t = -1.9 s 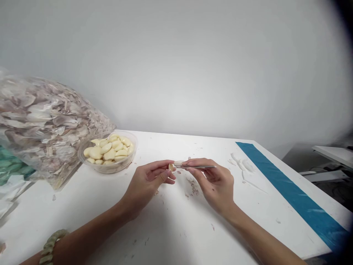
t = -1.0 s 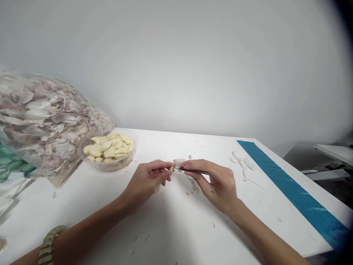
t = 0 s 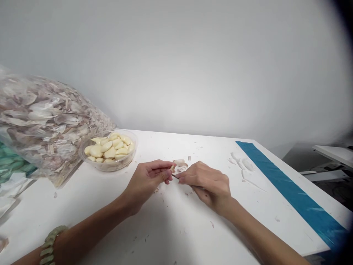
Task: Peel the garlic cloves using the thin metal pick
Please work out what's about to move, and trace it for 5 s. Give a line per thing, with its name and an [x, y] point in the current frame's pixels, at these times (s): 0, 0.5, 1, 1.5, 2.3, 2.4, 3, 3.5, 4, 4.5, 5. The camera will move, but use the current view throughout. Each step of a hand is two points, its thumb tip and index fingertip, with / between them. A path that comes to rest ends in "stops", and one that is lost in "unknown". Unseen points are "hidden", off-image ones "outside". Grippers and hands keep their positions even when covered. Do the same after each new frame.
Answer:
small pale garlic clove: [172, 169] [170, 166] [171, 169] [172, 171] [173, 176] [173, 175] [175, 175] [174, 173] [169, 167] [164, 163] [162, 160]
thin metal pick (tweezers): [188, 183] [195, 170] [195, 166] [195, 164] [191, 163] stops
left hand: [175, 170]/[176, 166] [172, 167]/[171, 164] [176, 172]/[171, 168] [178, 176]/[171, 171] [177, 178]/[174, 177] [177, 179]/[174, 178] [179, 176]/[175, 173] [178, 174]/[176, 171] [173, 166]/[171, 165] [166, 161]/[166, 159] [164, 160]/[164, 157]
right hand: [192, 178]/[178, 184] [190, 173]/[186, 169] [190, 169]/[188, 165] [190, 167]/[189, 164] [189, 163]/[189, 164] [190, 163]/[189, 164] [190, 161]/[188, 164] [191, 160]/[190, 163] [191, 158]/[191, 161] [188, 160]/[189, 162] [188, 160]/[188, 163]

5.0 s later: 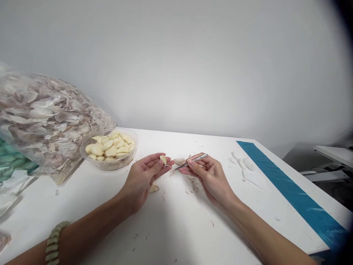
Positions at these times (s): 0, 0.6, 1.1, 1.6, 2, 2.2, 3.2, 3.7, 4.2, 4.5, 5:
small pale garlic clove: [163, 160] [160, 158] [164, 161] [166, 164] [170, 166] [172, 170] [173, 172] [171, 174] [172, 174] [174, 174] [175, 172]
thin metal pick (tweezers): [191, 161] [195, 158] [193, 158] [193, 159] [198, 167] [198, 170] [198, 170] [196, 168] [194, 166] [194, 163] [193, 163]
left hand: [165, 159]/[165, 156] [162, 159]/[161, 155] [165, 161]/[166, 158] [168, 162]/[168, 159] [173, 167]/[173, 166] [178, 172]/[175, 169] [176, 173]/[175, 170] [171, 173]/[175, 174] [171, 173]/[176, 173] [172, 172]/[177, 172] [176, 171]/[177, 168]
right hand: [189, 160]/[189, 163] [192, 157]/[193, 159] [191, 158]/[190, 159] [191, 159]/[189, 158] [191, 171]/[190, 166] [192, 172]/[189, 166] [191, 173]/[189, 171] [191, 172]/[187, 170] [190, 166]/[189, 166] [192, 163]/[191, 166] [192, 160]/[191, 164]

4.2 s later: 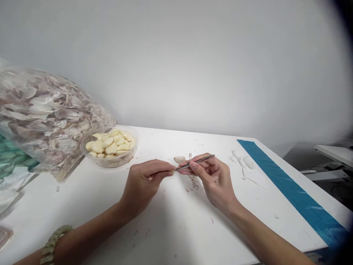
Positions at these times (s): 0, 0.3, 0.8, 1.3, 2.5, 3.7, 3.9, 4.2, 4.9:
small pale garlic clove: [173, 172] [174, 171] [175, 169] [173, 166] [164, 158] [169, 161] [171, 165] [172, 168] [172, 169]
left hand: [172, 170]/[176, 171] [172, 169]/[177, 169] [176, 168]/[177, 165] [176, 165]/[175, 163] [165, 157]/[166, 155] [171, 161]/[173, 157] [173, 164]/[174, 160] [175, 166]/[176, 162] [174, 168]/[176, 164]
right hand: [191, 163]/[190, 164] [192, 160]/[192, 163] [193, 157]/[191, 161] [193, 155]/[191, 160] [190, 156]/[189, 159] [191, 169]/[188, 162] [192, 170]/[191, 163] [192, 170]/[189, 164] [192, 166]/[189, 165]

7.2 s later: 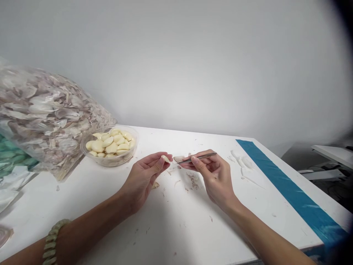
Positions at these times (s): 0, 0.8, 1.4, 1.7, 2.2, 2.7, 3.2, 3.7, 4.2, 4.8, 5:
small pale garlic clove: [165, 159] [161, 156] [169, 164] [171, 167] [172, 168] [172, 169] [172, 168] [170, 167] [171, 165] [172, 166] [170, 164]
thin metal pick (tweezers): [196, 158] [200, 156] [197, 161] [196, 162] [196, 162] [197, 166] [199, 166] [198, 166] [195, 167] [197, 169] [196, 170]
left hand: [166, 156]/[170, 156] [162, 154]/[164, 153] [169, 162]/[172, 158] [172, 164]/[177, 160] [173, 165]/[179, 158] [173, 166]/[179, 163] [175, 165]/[179, 164] [172, 163]/[176, 162] [172, 163]/[176, 161] [174, 162]/[176, 162] [172, 160]/[175, 159]
right hand: [194, 158]/[193, 159] [196, 155]/[196, 156] [192, 164]/[190, 159] [191, 167]/[189, 161] [192, 166]/[190, 160] [190, 168]/[188, 165] [192, 169]/[190, 168] [191, 167]/[189, 166] [190, 171]/[187, 167] [191, 169]/[187, 169] [189, 172]/[186, 173]

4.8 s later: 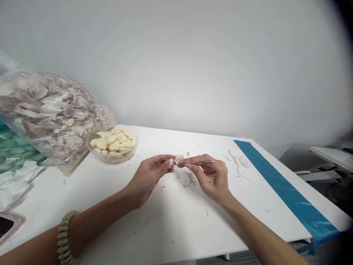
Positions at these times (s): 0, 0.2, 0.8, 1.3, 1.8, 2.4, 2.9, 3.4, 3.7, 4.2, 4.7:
small pale garlic clove: [171, 162] [169, 160] [164, 156] [169, 161] [171, 162] [165, 159] [165, 157] [160, 154] [164, 158] [167, 161] [167, 162]
thin metal pick (tweezers): [194, 164] [193, 165] [188, 168] [191, 159] [193, 160] [187, 162] [187, 161] [187, 161] [186, 165] [188, 171] [190, 167]
left hand: [173, 159]/[175, 158] [171, 157]/[174, 156] [165, 153]/[169, 151] [171, 158]/[175, 157] [172, 159]/[176, 158] [166, 157]/[170, 156] [164, 154]/[166, 154] [160, 150]/[160, 153] [164, 154]/[162, 158] [165, 156]/[163, 162] [166, 156]/[164, 163]
right hand: [188, 165]/[185, 164] [187, 167]/[183, 167] [184, 170]/[179, 169] [187, 163]/[184, 159] [188, 162]/[185, 162] [185, 164]/[183, 166] [184, 163]/[181, 164] [185, 162]/[182, 162] [184, 168]/[179, 163] [184, 172]/[179, 168] [187, 171]/[183, 164]

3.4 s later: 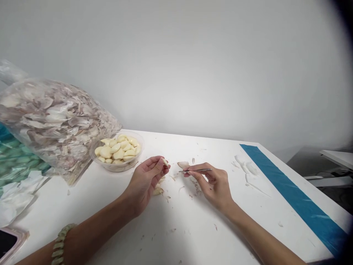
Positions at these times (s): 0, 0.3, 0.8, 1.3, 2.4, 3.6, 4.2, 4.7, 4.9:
small pale garlic clove: [166, 163] [170, 167] [173, 171] [173, 172] [174, 172] stops
thin metal pick (tweezers): [195, 171] [194, 177] [197, 184] [199, 180] [199, 182] [199, 167] [204, 167] [202, 175] [203, 175]
left hand: [166, 159]/[165, 162] [170, 163]/[168, 168] [171, 165]/[169, 172] [172, 166]/[170, 173] [173, 167]/[171, 174] [177, 172]/[177, 171] [180, 174]/[177, 170] [179, 173]/[176, 166] [179, 172]/[176, 166]
right hand: [192, 172]/[189, 172] [191, 179]/[186, 174] [192, 184]/[187, 182] [195, 182]/[192, 177] [196, 183]/[191, 180] [196, 167]/[198, 170] [200, 168]/[200, 169] [196, 178]/[192, 173] [197, 177]/[194, 173]

